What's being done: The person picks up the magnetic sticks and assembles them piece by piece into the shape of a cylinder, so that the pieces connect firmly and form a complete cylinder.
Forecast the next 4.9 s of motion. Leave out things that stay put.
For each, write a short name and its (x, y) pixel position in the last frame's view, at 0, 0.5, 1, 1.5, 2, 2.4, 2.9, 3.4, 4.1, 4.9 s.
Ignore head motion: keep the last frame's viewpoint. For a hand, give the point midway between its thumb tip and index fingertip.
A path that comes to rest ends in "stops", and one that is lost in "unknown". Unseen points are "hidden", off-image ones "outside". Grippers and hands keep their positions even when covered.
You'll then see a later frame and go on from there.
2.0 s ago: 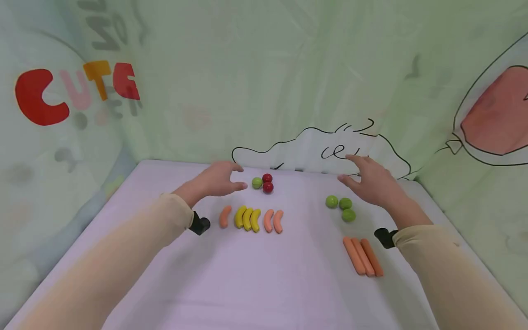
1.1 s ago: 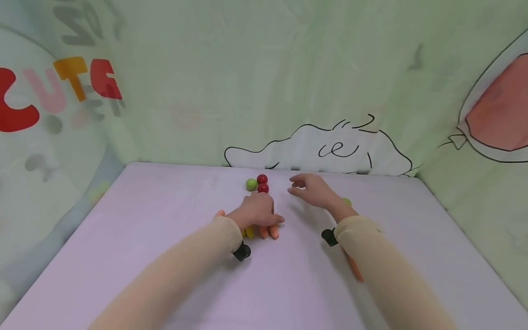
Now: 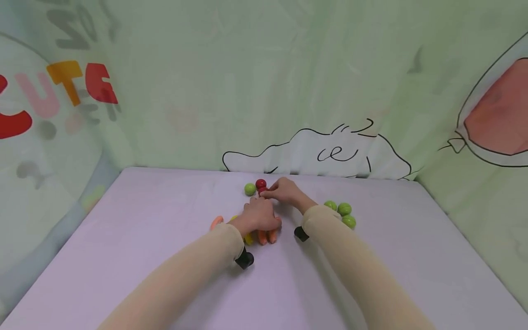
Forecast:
pink curved magnetic stick: (273, 234) (274, 219) (279, 233) (281, 251) (281, 257) (282, 259) (281, 263) (282, 272) (281, 272) (280, 267)
red magnetic ball: (262, 193) (295, 199) (307, 239) (309, 259) (302, 268) (300, 269) (299, 272) stops
left hand: (286, 225) (289, 213) (292, 223) (295, 242) (294, 250) (293, 252) (293, 255) (291, 269) (289, 266) (290, 260)
right hand: (278, 194) (309, 204) (321, 244) (318, 264) (311, 273) (310, 275) (310, 274) (312, 274) (312, 273) (312, 278)

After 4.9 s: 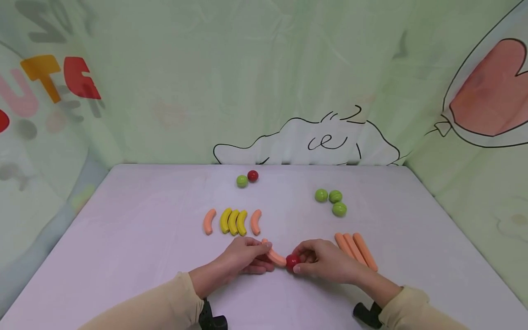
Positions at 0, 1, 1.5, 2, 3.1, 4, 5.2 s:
pink curved magnetic stick: (255, 222) (255, 222) (255, 222) (255, 222) (261, 222) (299, 236) (301, 253)
red magnetic ball: (293, 262) (294, 255) (289, 264) (285, 267) stops
left hand: (284, 249) (286, 265) (284, 252) (281, 255) (280, 256) (278, 253) (277, 253)
right hand: (305, 265) (309, 256) (305, 269) (300, 267) (276, 220) (311, 241) (310, 261)

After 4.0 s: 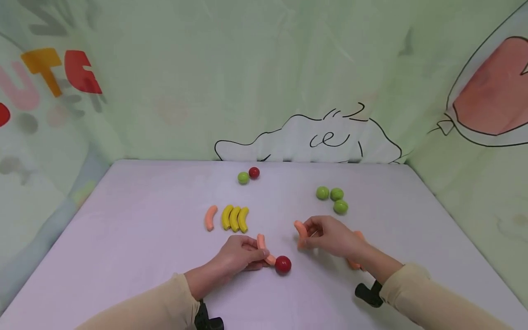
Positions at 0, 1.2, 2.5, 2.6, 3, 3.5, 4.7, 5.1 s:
pink curved magnetic stick: (265, 253) (264, 253) (263, 260) (265, 261) (270, 266) (263, 260) (256, 243) (257, 244)
pink curved magnetic stick: (302, 234) (304, 252) (297, 246) (297, 245) (296, 243) (297, 246) (283, 274) (283, 269)
red magnetic ball: (283, 264) (283, 264) (284, 262) (286, 262) (290, 263) (284, 263) (262, 268) (261, 269)
left hand: (279, 250) (278, 251) (274, 254) (275, 255) (277, 262) (276, 256) (270, 247) (270, 248)
right hand: (312, 239) (311, 259) (310, 245) (311, 244) (311, 242) (309, 246) (309, 276) (306, 263)

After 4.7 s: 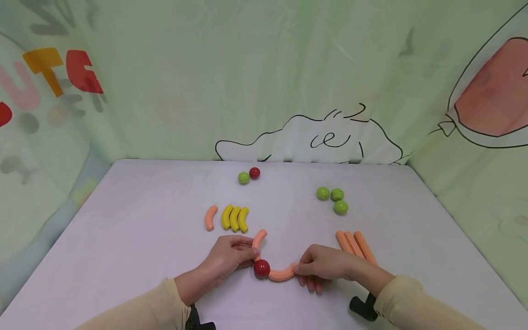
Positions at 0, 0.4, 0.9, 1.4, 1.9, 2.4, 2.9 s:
red magnetic ball: (255, 173) (255, 173) (255, 173) (255, 173) (255, 173) (255, 176) (262, 182)
right hand: (309, 277) (306, 264) (302, 258) (293, 210) (271, 175) (269, 175) (277, 183)

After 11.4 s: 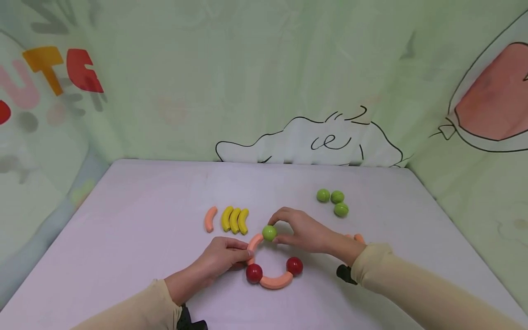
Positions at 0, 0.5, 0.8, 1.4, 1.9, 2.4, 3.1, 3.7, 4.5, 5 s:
pink curved magnetic stick: (252, 247) (252, 247) (252, 249) (252, 253) (251, 254) (251, 260) (255, 276) (258, 280) (266, 289) (281, 300)
pink curved magnetic stick: (277, 283) (277, 283) (277, 283) (277, 283) (277, 283) (284, 286) (294, 284) (297, 279) (300, 268) (300, 264)
red magnetic ball: (254, 273) (254, 273) (254, 273) (256, 278) (256, 279) (259, 285) (271, 292) (279, 294) (292, 292) (303, 288)
red magnetic ball: (295, 266) (295, 266) (295, 266) (295, 266) (295, 266) (294, 264) (295, 258) (295, 254) (288, 248) (283, 248)
green magnetic ball: (269, 233) (270, 234) (270, 235) (268, 239) (266, 240) (263, 242) (260, 249) (257, 253) (256, 263) (259, 284)
left hand: (265, 251) (265, 251) (266, 252) (266, 257) (266, 259) (265, 268) (267, 260) (269, 254) (269, 264) (269, 285)
right hand: (283, 235) (284, 236) (285, 237) (283, 239) (309, 258) (310, 266) (310, 261) (309, 257) (315, 269) (312, 261)

